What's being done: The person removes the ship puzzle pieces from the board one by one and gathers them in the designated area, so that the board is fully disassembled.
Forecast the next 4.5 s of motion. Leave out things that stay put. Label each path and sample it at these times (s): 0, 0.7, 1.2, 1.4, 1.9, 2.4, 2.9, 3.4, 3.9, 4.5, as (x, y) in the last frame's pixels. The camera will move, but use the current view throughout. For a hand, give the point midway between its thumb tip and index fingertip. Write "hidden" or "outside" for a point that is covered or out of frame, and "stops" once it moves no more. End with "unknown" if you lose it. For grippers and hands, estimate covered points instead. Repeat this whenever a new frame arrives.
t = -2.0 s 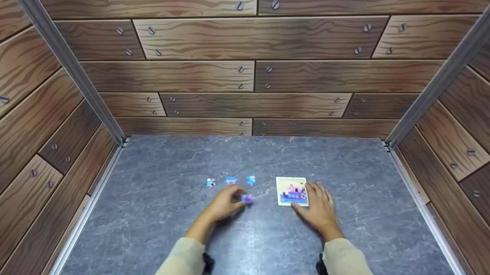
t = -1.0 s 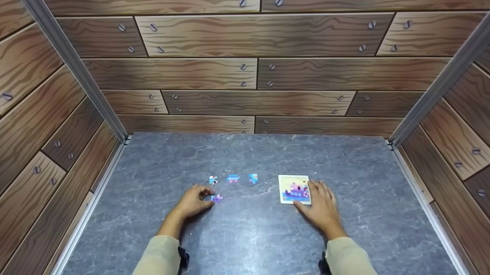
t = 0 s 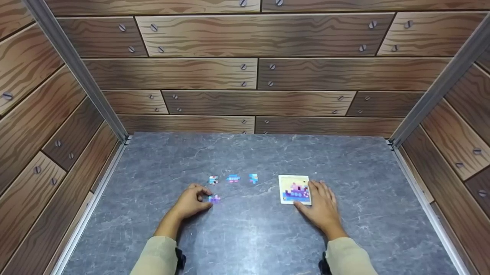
left hand: (220, 202) (219, 203) (219, 202) (220, 196) (274, 187) (295, 188) (298, 193) (298, 192) stops

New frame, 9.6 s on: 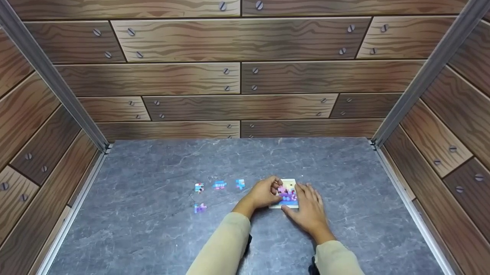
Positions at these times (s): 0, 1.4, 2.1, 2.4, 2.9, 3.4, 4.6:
pink cross-shaped puzzle piece: (281, 189) (257, 205) (222, 203) (222, 204) (221, 204) hidden (221, 204)
left hand: (288, 194) (262, 206) (228, 205) (227, 207) (227, 207) (236, 198) (290, 194)

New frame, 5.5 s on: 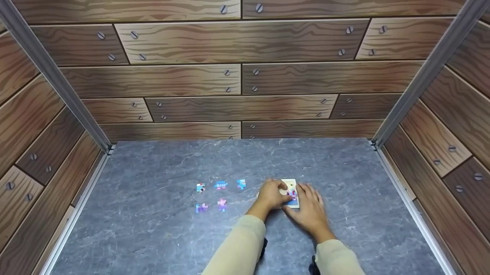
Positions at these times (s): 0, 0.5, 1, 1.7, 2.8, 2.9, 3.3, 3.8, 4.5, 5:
pink puzzle piece with dark marks: (292, 193) (290, 193) (287, 189) (287, 190) (243, 202) stops
left hand: (295, 196) (292, 196) (290, 189) (290, 193) (248, 204) (246, 203) (245, 204) (247, 204) (271, 199) (282, 202)

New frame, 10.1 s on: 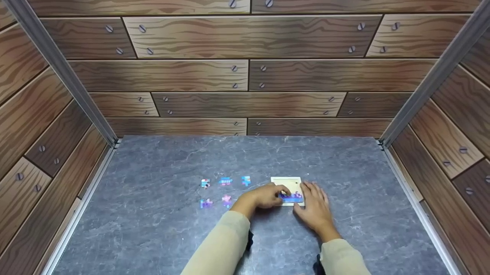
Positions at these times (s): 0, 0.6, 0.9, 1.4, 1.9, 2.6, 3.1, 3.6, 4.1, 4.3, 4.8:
blue corner puzzle piece: (283, 199) (282, 198) (280, 198) (280, 197) (278, 197) (274, 210) (244, 223) (209, 229) (206, 231) stops
left hand: (291, 201) (290, 201) (288, 201) (285, 199) (285, 200) (279, 210) (252, 222) (218, 230) (216, 233) stops

